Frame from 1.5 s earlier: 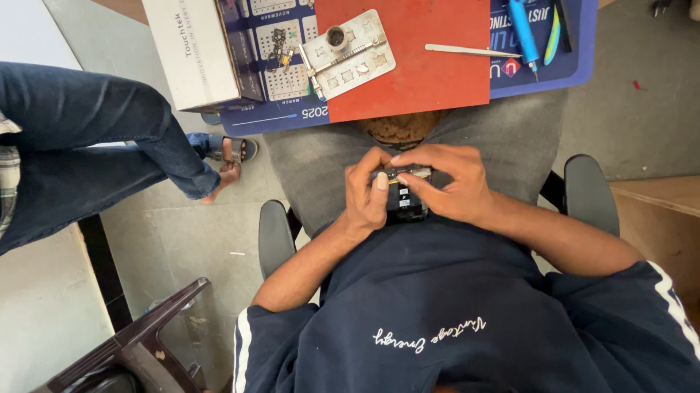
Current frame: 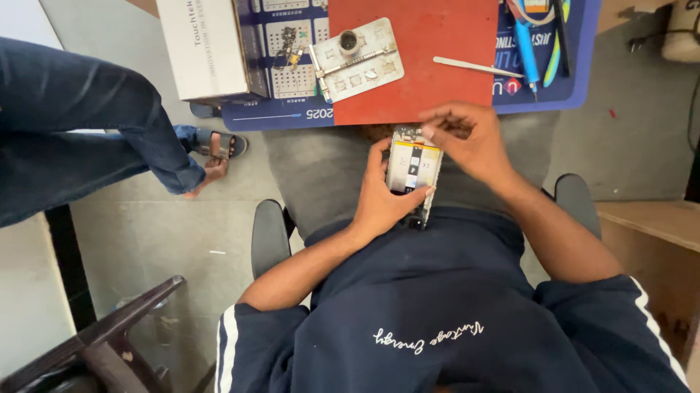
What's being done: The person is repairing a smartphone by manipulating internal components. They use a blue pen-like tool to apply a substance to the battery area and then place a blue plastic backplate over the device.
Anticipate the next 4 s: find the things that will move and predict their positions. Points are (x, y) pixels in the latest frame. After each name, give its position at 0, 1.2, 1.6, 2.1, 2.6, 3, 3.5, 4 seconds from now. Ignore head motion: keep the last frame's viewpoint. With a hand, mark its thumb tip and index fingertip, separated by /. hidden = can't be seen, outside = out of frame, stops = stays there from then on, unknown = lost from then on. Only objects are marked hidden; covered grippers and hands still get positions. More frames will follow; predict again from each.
opened smartphone: (412, 175) (368, 122) (389, 80) (391, 92) (397, 95) stops
metal circuit board holder: (357, 59) (407, 11) stops
left hand: (430, 188)/(397, 139) (370, 157)/(359, 90) (388, 118)/(381, 45) (400, 124)/(414, 64) (413, 128)/(424, 70) (411, 119)/(413, 74) (405, 113)/(401, 74) (381, 89)/(369, 41)
right hand: (425, 131)/(423, 118) (458, 30)/(465, 7) (467, 82)/(465, 68) (481, 73)/(480, 61) (487, 72)/(484, 59) (488, 75)/(484, 59) (483, 76)/(481, 59) (480, 75)/(478, 58)

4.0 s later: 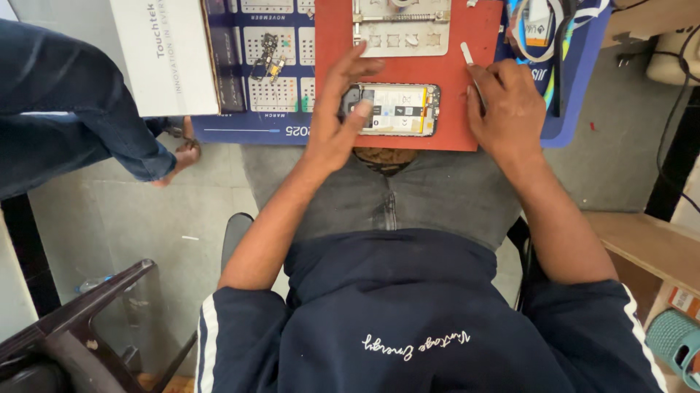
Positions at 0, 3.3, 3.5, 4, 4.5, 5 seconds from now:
opened smartphone: (389, 109) (389, 109) (384, 110) (400, 157) (401, 197) (397, 201)
left hand: (368, 103)/(359, 48) (404, 146)/(406, 89) (402, 143)/(411, 82) (415, 176)/(393, 132) (407, 187)/(404, 136) (400, 186)/(398, 149)

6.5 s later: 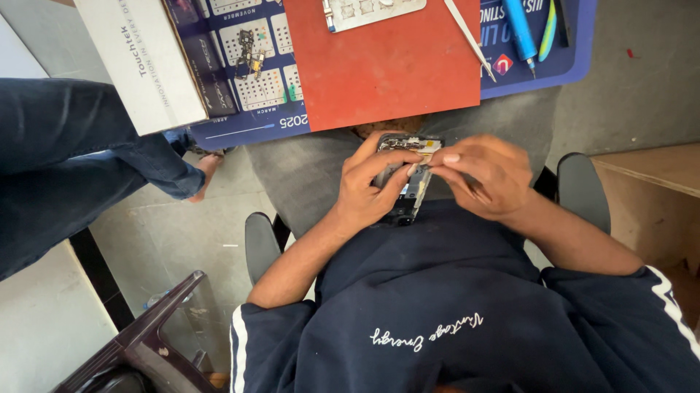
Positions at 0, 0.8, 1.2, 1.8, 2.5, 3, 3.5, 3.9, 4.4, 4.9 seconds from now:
left hand: (412, 167)/(416, 154) (412, 173)/(413, 160) (418, 183)/(419, 177) (414, 177)/(418, 167) (414, 175)/(411, 166) (408, 170)/(410, 163) (410, 170)/(412, 162) (413, 172)/(414, 164) (417, 174)/(416, 164) (424, 181)/(427, 172)
right hand: (429, 163)/(448, 152) (426, 169)/(445, 159) (438, 179)/(465, 181) (441, 185)/(447, 185) (425, 173)/(437, 166) (419, 168)/(424, 159) (420, 170)/(424, 159) (428, 168)/(429, 160) (433, 164)/(436, 157) (437, 155)/(442, 146)

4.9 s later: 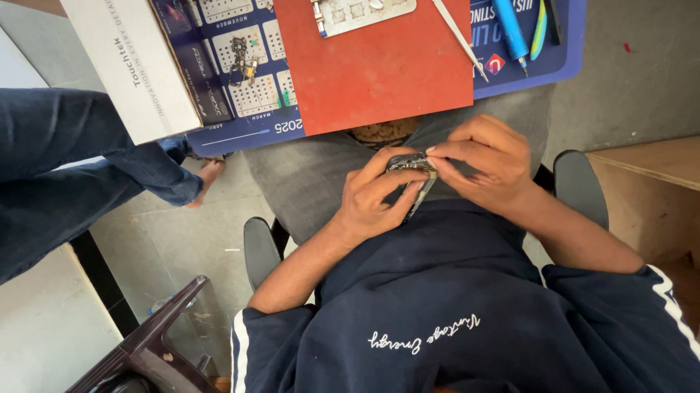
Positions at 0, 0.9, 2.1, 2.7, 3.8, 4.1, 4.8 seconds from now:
opened smartphone: (408, 182) (409, 184) (407, 185) (403, 187) (408, 193) (411, 198) (397, 162)
left hand: (420, 182)/(423, 173) (418, 184)/(420, 176) (399, 158)/(404, 151) (394, 153)/(398, 153) (401, 176)/(397, 171) (406, 191)/(402, 185) (393, 127)/(389, 136)
right hand: (432, 156)/(437, 147) (427, 173)/(431, 155) (423, 163)/(418, 141) (420, 162)/(423, 149) (420, 184)/(413, 160) (422, 194)/(418, 179) (421, 151)/(417, 121)

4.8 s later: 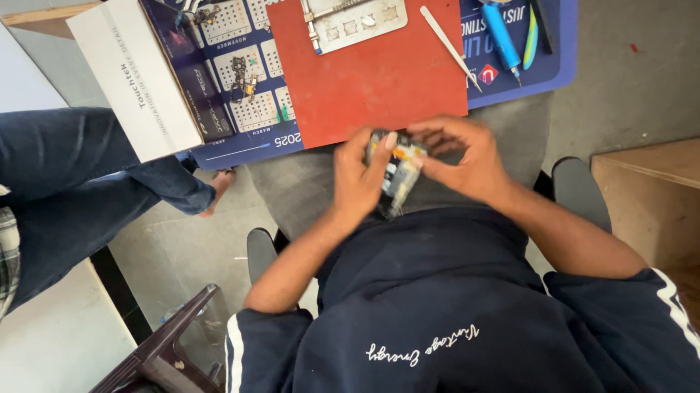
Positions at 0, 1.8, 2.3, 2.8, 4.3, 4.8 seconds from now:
opened smartphone: (396, 171) (360, 103) (355, 101) stops
blue pen-like screwdriver: (499, 33) (499, 33) (499, 33) (499, 33) (517, 27) (520, 25)
small black plastic phone part: hidden hidden (438, 67) (436, 76) (432, 50) (432, 50)
left hand: (391, 138)/(388, 146) (420, 79)/(405, 63) (428, 69)/(422, 59) (414, 62)/(414, 59) (404, 90)/(404, 92) (411, 89)/(409, 92)

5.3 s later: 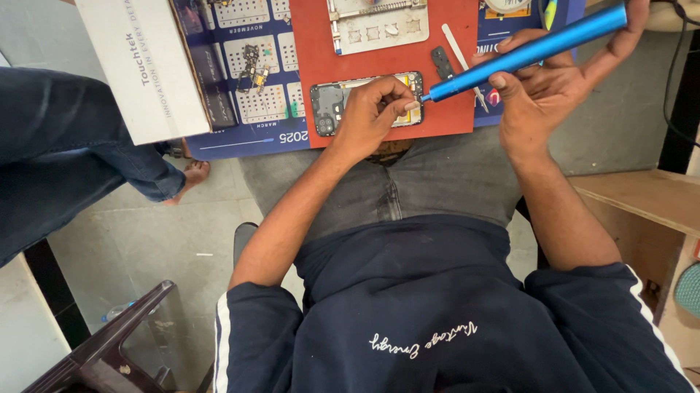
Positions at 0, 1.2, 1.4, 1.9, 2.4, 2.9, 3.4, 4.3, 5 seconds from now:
blue pen-like screwdriver: (525, 57) (529, 55) (524, 53) (515, 56) (513, 57) (508, 68) (534, 27) (486, 37) (469, 51)
left hand: (414, 102)/(409, 104) (418, 112)/(415, 107) (418, 111)/(415, 106) (421, 116)/(419, 110) (425, 125)/(421, 111) (428, 129)/(422, 117) (420, 131)/(402, 72) (419, 128)/(420, 87) (419, 124)/(422, 85)
right hand: (497, 72)/(630, 31) (501, 65)/(639, 18) (496, 66)/(625, 20) (495, 58)/(608, 7) (492, 52)/(592, 5) (502, 48)/(579, 11) (521, 43)/(663, 4) (459, 49)/(540, 2) (441, 65)/(500, 29)

